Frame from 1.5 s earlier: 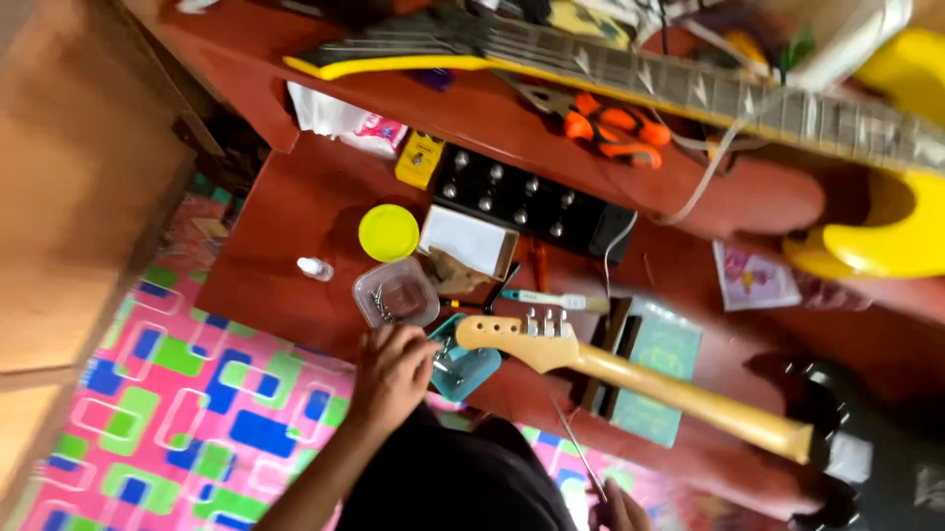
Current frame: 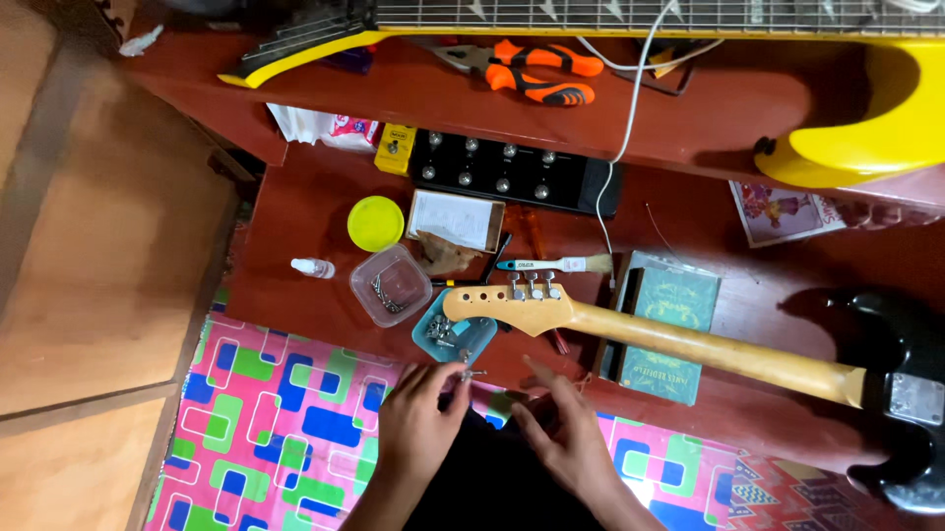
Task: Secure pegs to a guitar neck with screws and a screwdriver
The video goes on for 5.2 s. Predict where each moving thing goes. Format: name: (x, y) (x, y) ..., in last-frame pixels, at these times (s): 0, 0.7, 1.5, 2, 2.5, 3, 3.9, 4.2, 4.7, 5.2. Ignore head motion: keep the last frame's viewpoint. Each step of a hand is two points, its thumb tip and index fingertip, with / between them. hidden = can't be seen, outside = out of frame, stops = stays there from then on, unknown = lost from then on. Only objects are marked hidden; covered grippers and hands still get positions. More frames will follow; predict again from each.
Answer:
chrome tuning peg: (470, 373) (493, 322) (500, 290) stops
left hand: (465, 378)/(462, 363) (485, 304)/(493, 297) (500, 274)/(503, 275) (500, 278)/(502, 278) (478, 290)/(477, 270) (425, 351)/(423, 336) (424, 348)/(418, 340) (421, 346)/(416, 339) (414, 344)/(420, 331) (409, 334)/(410, 318)
right hand: (518, 402)/(521, 360) (506, 324)/(500, 315) (539, 340)/(534, 333) (541, 358)/(534, 353) (510, 376)/(506, 372) (481, 364)/(472, 346) (484, 341)/(473, 351) (495, 340)/(477, 349) (483, 334)/(480, 335) (480, 355)/(474, 350)

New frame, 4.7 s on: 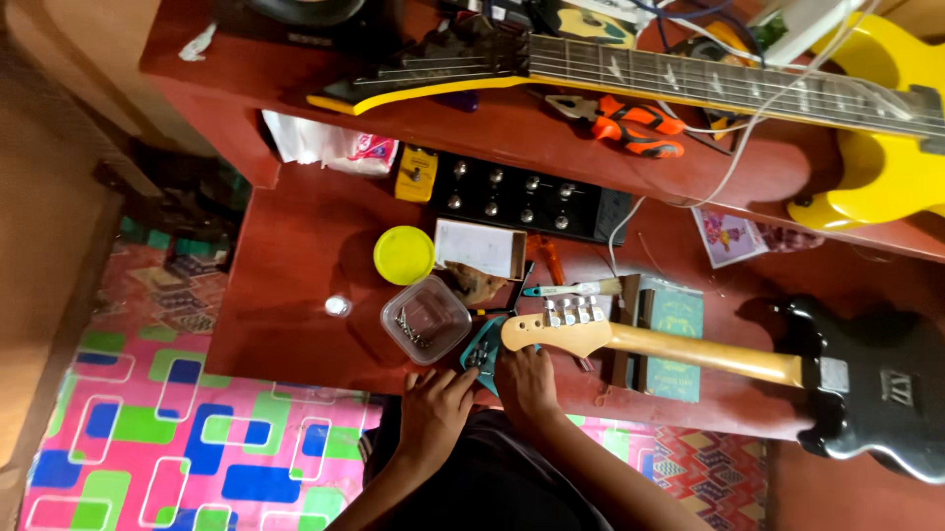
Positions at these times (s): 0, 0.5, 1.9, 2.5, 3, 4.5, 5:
red-handled screwdriver: hidden hidden hidden hidden hidden (651, 366) (646, 344)
left hand: (472, 386)/(478, 371) (489, 377)/(494, 361) (550, 324)/(556, 311) (547, 323)/(556, 311) (547, 325)/(557, 310) (558, 323)/(573, 322) (568, 327)/(572, 318)
right hand: (513, 366)/(508, 367) (555, 390)/(554, 386) (560, 329)/(574, 323) (557, 327)/(572, 327) (558, 327)/(568, 330) (693, 382)/(701, 373) (647, 339)/(662, 331)

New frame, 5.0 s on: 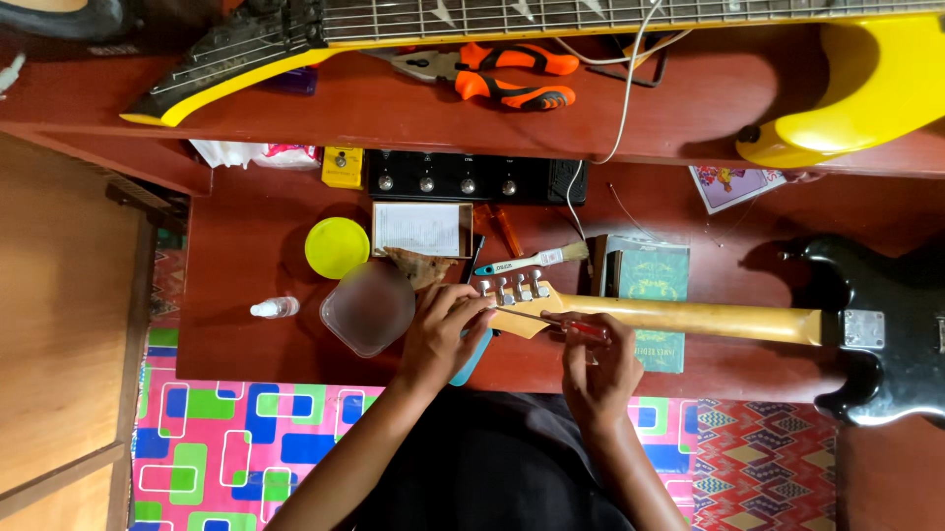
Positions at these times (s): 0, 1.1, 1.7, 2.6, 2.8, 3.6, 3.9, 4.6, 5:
red-handled screwdriver: (569, 326) (560, 321) (566, 312) (534, 328) (541, 321) (534, 300) (535, 304) (543, 291) (518, 296)
left hand: (493, 311)/(495, 301) (490, 309)/(493, 299) (490, 308)/(493, 299) (518, 331)/(522, 301) (532, 330)/(535, 312) (552, 317)/(548, 300) (556, 325)/(557, 301) (548, 301)/(550, 285) (532, 297)/(522, 281)
right hand: (566, 322)/(582, 312) (566, 326)/(579, 313) (570, 312)/(585, 300) (513, 332)/(527, 314) (531, 326)/(534, 311) (537, 303)/(554, 302) (530, 307)/(547, 306) (527, 306)/(534, 294) (532, 311)/(531, 296)

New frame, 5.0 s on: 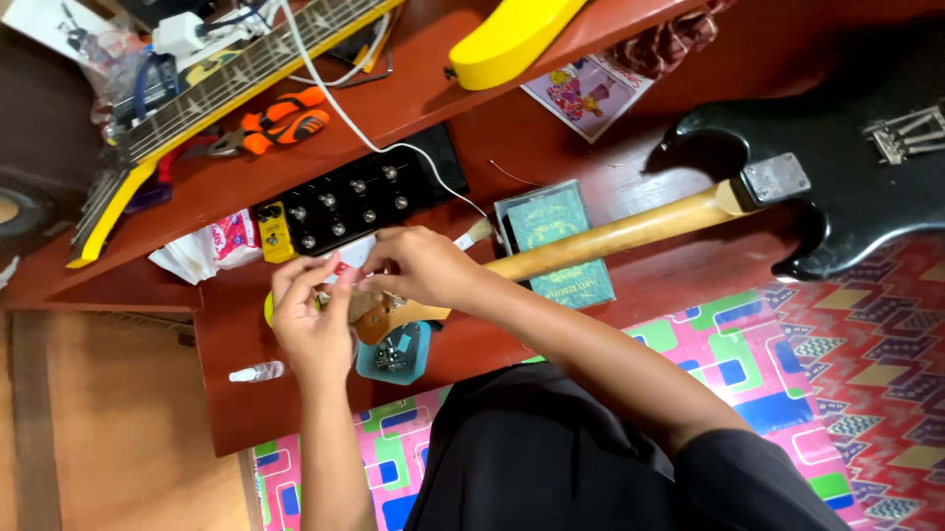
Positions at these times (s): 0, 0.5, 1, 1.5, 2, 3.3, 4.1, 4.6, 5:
red-handled screwdriver: (347, 274) (352, 272) (369, 278) (310, 274) hidden (317, 364) (326, 303) (332, 305) (321, 316)
chrome tuning peg: hidden hidden hidden hidden hidden (374, 354) (378, 293) (380, 305) (375, 305)
left hand: (358, 271)/(340, 260) (363, 266)/(347, 253) (374, 277)/(354, 266) (310, 277)/(295, 266) (346, 395)/(344, 373) (334, 351)/(346, 346) (351, 296)/(353, 302) (349, 296)/(355, 298) (340, 305)/(344, 305)
right hand: (369, 283)/(370, 272) (365, 290)/(366, 278) (367, 291)/(378, 281) (332, 295)/(340, 280) (431, 375)/(432, 379) (363, 363)/(351, 348) (367, 311)/(363, 304) (368, 314)/(369, 304) (410, 319)/(406, 307)

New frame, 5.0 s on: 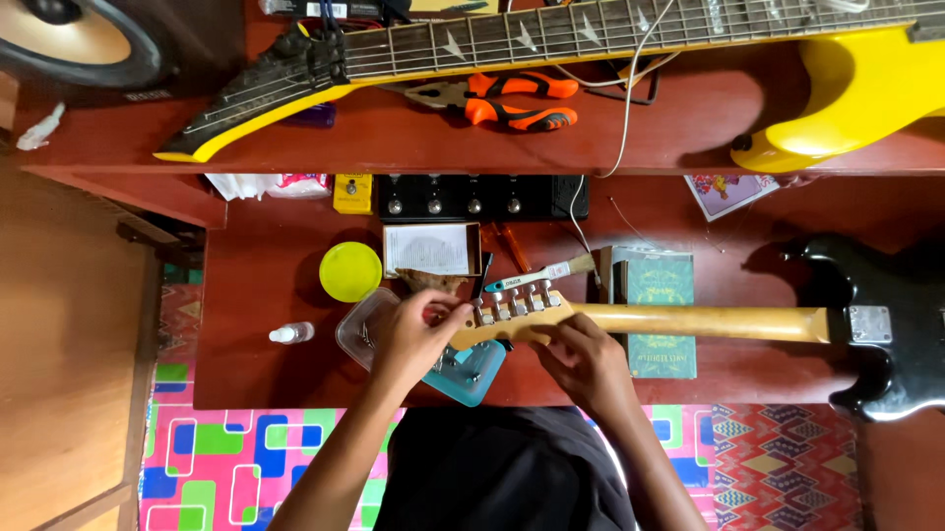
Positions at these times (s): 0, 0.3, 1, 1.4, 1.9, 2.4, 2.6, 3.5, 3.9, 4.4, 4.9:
red-handled screwdriver: (439, 314) (403, 376) (415, 406) (419, 402) (416, 399) hidden hidden hidden hidden (408, 409) (460, 347)
left hand: (474, 313)/(461, 308) (426, 364)/(421, 357) (437, 397)/(430, 381) (432, 397)/(430, 380) (430, 394)/(423, 384) (424, 396)/(418, 385) (427, 395)/(420, 384) (427, 393)/(422, 385) (429, 391)/(424, 385) (429, 393)/(432, 373) (484, 325)/(485, 309)
right hand: (531, 348)/(532, 334) (503, 394)/(499, 383) (472, 375)/(472, 375) (483, 361)/(471, 373) (462, 361)/(453, 361) (478, 366)/(476, 357) (482, 365)/(478, 374) (471, 362)/(469, 360) (481, 364)/(473, 383) (480, 388)/(481, 387) (505, 324)/(510, 323)

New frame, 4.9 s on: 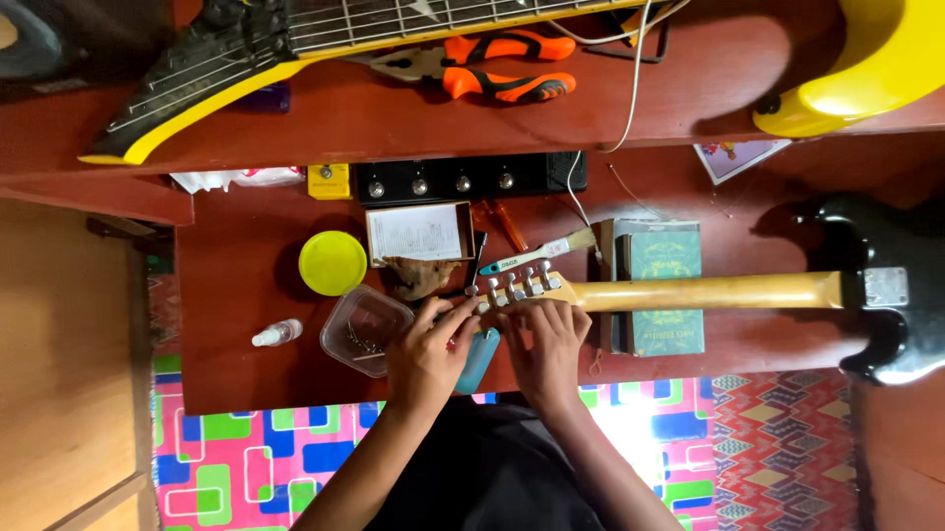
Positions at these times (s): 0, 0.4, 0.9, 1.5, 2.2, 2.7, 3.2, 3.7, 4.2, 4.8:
red-handled screwdriver: (452, 344) (451, 340) (449, 338) (447, 337) (447, 335) (446, 333) (501, 359) (567, 390) (585, 322) (576, 317)
chrome tuning peg: (499, 295) (499, 295) (499, 295) (499, 295) (499, 295) (499, 295) (499, 295) (499, 295) (478, 300) (481, 302)
left hand: (477, 317)/(477, 302) (479, 312)/(479, 299) (475, 312)/(477, 299) (476, 312)/(474, 303) (477, 311)/(470, 302) (476, 313)/(469, 303) (466, 334)/(461, 322) (489, 368)/(502, 325) (484, 315)/(474, 297) (484, 315)/(473, 297)
right hand: (499, 316)/(504, 315) (498, 315)/(503, 309) (496, 312)/(498, 309) (494, 319)/(491, 315) (489, 314)/(489, 315) (484, 312)/(494, 316) (496, 360)/(501, 354) (526, 387)/(516, 378) (595, 317)/(574, 314) (583, 309)/(566, 310)

